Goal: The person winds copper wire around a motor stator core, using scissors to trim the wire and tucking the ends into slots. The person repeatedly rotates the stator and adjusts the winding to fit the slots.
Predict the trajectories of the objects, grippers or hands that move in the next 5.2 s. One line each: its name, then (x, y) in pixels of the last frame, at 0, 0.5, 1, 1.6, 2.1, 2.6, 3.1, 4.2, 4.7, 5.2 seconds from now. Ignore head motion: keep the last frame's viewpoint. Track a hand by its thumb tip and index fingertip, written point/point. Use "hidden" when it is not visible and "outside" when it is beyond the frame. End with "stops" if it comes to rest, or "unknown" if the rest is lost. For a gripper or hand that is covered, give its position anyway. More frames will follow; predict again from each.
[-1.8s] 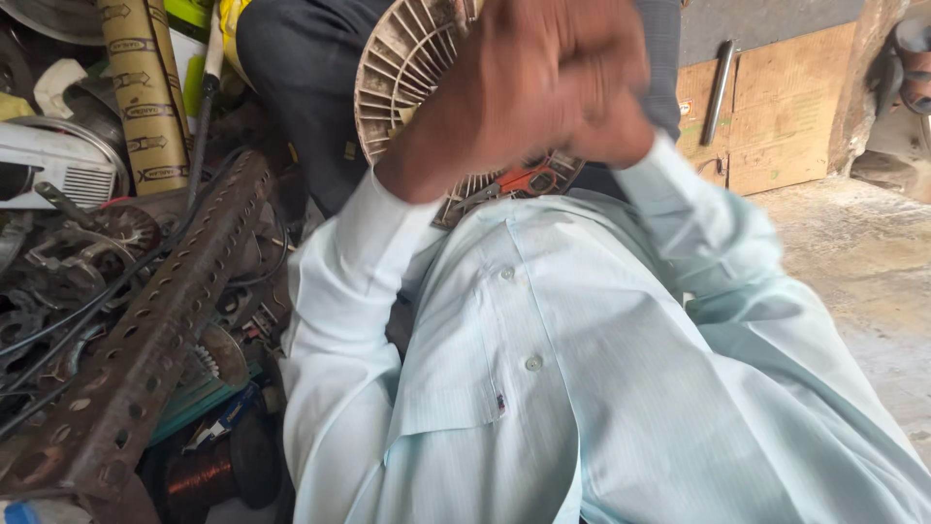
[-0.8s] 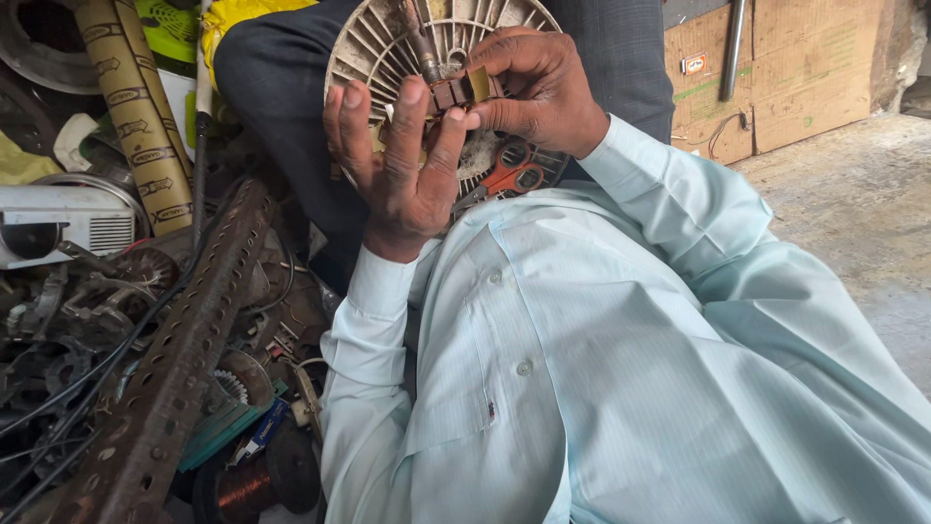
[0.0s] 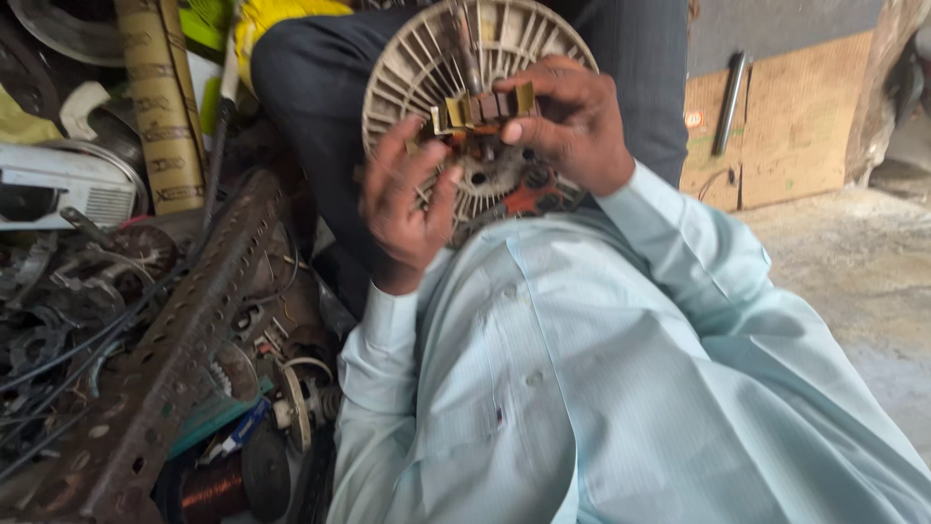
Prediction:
motor stator with copper windings and shaft: (483, 114) (496, 101) (495, 76) (481, 131) (470, 122) (510, 203) (503, 184) (478, 125) (483, 127) (490, 128)
small yellowish insulation strip: hidden hidden hidden hidden hidden hidden hidden (514, 100) (460, 17) hidden
left hand: (459, 165)/(438, 139) (449, 111)/(418, 74) (465, 132)/(439, 98) (446, 178)/(395, 113) (446, 157)/(413, 105) (406, 242)/(409, 144) (453, 231)/(421, 154) (504, 150)/(501, 112) (437, 27)/(428, 12) (558, 100)/(560, 87)
right hand: (504, 131)/(499, 87) (545, 74)/(528, 64) (548, 58)/(534, 55) (514, 155)/(507, 105) (506, 137)/(490, 103) (543, 134)/(516, 159) (555, 152)/(522, 132) (557, 123)/(540, 121) outside/(502, 17) (542, 19)/(502, 60)

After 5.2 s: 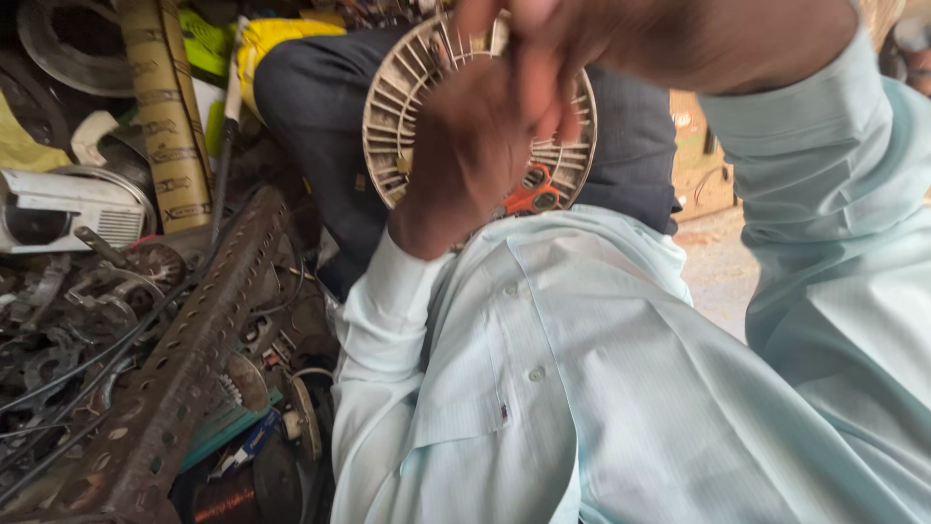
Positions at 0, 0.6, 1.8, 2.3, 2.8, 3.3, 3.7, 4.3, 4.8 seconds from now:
motor stator with copper windings and shaft: (473, 134) (466, 136) (467, 173) (484, 129) (484, 129) (484, 129) (484, 129) (484, 129) (488, 96)
small yellowish insulation strip: hidden hidden hidden hidden hidden (524, 157) (512, 174) (508, 145) (503, 138)
left hand: (539, 102)/(540, 89) (433, 11)/(437, 16) (469, 193)/(413, 128) (455, 191)/(381, 136) (418, 146)/(373, 101) (500, 151)/(487, 128) (491, 192)/(496, 181) (510, 159)/(501, 144) (510, 147)/(497, 126)
right hand: (509, 20)/(474, 65) (481, 93)/(443, 98) unknown

